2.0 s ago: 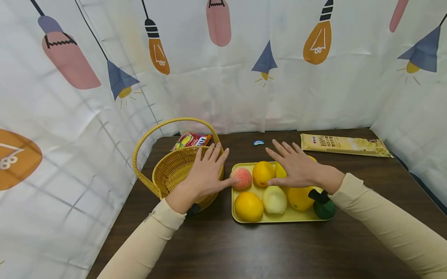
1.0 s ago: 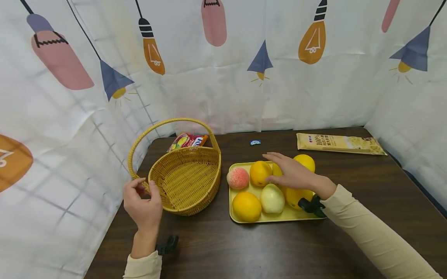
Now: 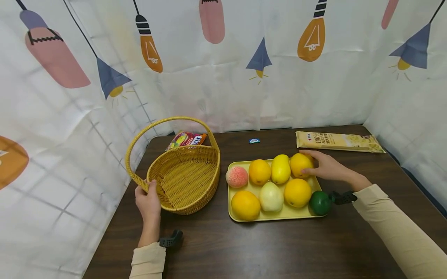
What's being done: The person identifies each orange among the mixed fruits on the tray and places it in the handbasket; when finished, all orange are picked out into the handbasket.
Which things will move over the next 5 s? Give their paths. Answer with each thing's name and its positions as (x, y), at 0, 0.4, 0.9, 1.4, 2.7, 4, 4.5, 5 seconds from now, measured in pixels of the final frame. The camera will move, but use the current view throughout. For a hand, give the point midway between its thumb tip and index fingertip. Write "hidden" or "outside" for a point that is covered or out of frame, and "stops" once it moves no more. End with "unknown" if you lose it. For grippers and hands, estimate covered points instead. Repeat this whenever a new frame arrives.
orange: (301, 165) (302, 165) (303, 165) (302, 155) (240, 162) (196, 182) (185, 182) (178, 180)
right hand: (296, 162) (297, 162) (297, 163) (298, 152) (234, 159) (186, 182) (174, 181) (167, 178)

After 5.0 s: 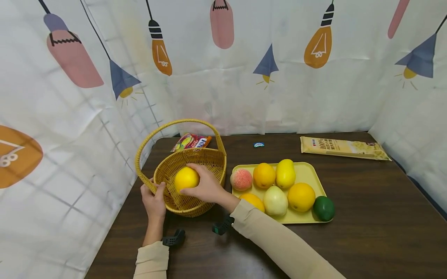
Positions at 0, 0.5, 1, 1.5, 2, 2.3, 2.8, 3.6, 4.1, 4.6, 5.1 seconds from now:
orange: (186, 181) (182, 180) (179, 180) (179, 182) stops
right hand: (175, 178) (171, 178) (169, 178) (169, 182) (171, 178) (178, 181) (203, 192) (237, 196) (235, 202) (237, 211) (240, 213)

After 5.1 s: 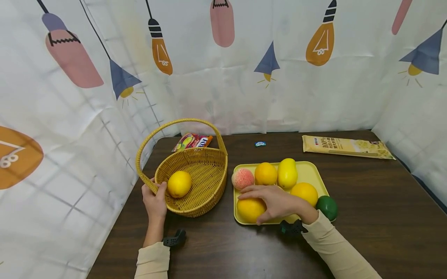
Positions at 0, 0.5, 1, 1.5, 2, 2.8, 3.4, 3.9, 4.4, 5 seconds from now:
orange: (251, 208) (251, 209) (250, 202) (251, 190) (245, 186) (218, 179) (205, 169) (199, 166) stops
right hand: (241, 213) (243, 211) (240, 206) (242, 192) (237, 184) (205, 178) (193, 166) (187, 163) (187, 161) (187, 165)

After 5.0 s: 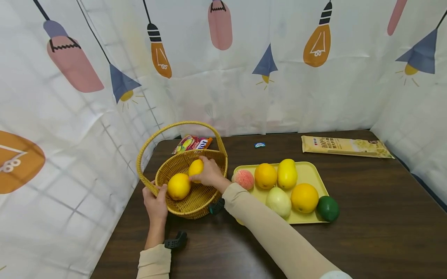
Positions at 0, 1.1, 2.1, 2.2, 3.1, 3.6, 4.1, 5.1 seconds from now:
orange: (305, 198) (305, 198) (305, 198) (305, 198) (305, 198) (302, 197) (303, 197) (303, 182)
right hand: (186, 167) (186, 167) (226, 179) (233, 179) (290, 180) (289, 191) (293, 197) (295, 179)

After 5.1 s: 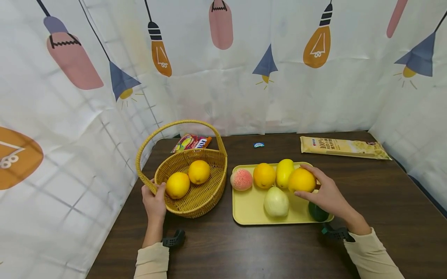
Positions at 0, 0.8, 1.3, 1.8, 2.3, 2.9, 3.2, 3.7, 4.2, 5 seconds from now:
orange: (302, 182) (255, 179) (219, 185) (208, 183) (197, 190) (190, 196) (190, 196) (190, 196) (190, 198) (198, 193)
right hand: (294, 179) (244, 179) (208, 184) (197, 182) (186, 190) (180, 197) (179, 197) (178, 198) (179, 195) (214, 187)

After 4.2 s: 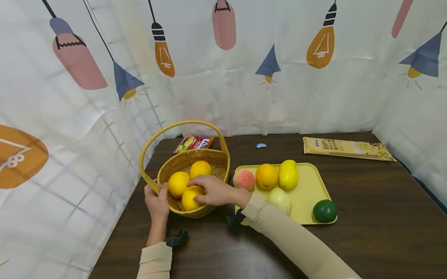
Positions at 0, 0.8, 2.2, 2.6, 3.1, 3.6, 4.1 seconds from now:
orange: (193, 198) (201, 193) stops
orange: (267, 177) (267, 177) (267, 177) (266, 176) (266, 176) (269, 168) (260, 165)
right hand: (182, 195) (216, 188) (265, 167) (261, 173) (259, 174) (261, 167) (252, 164)

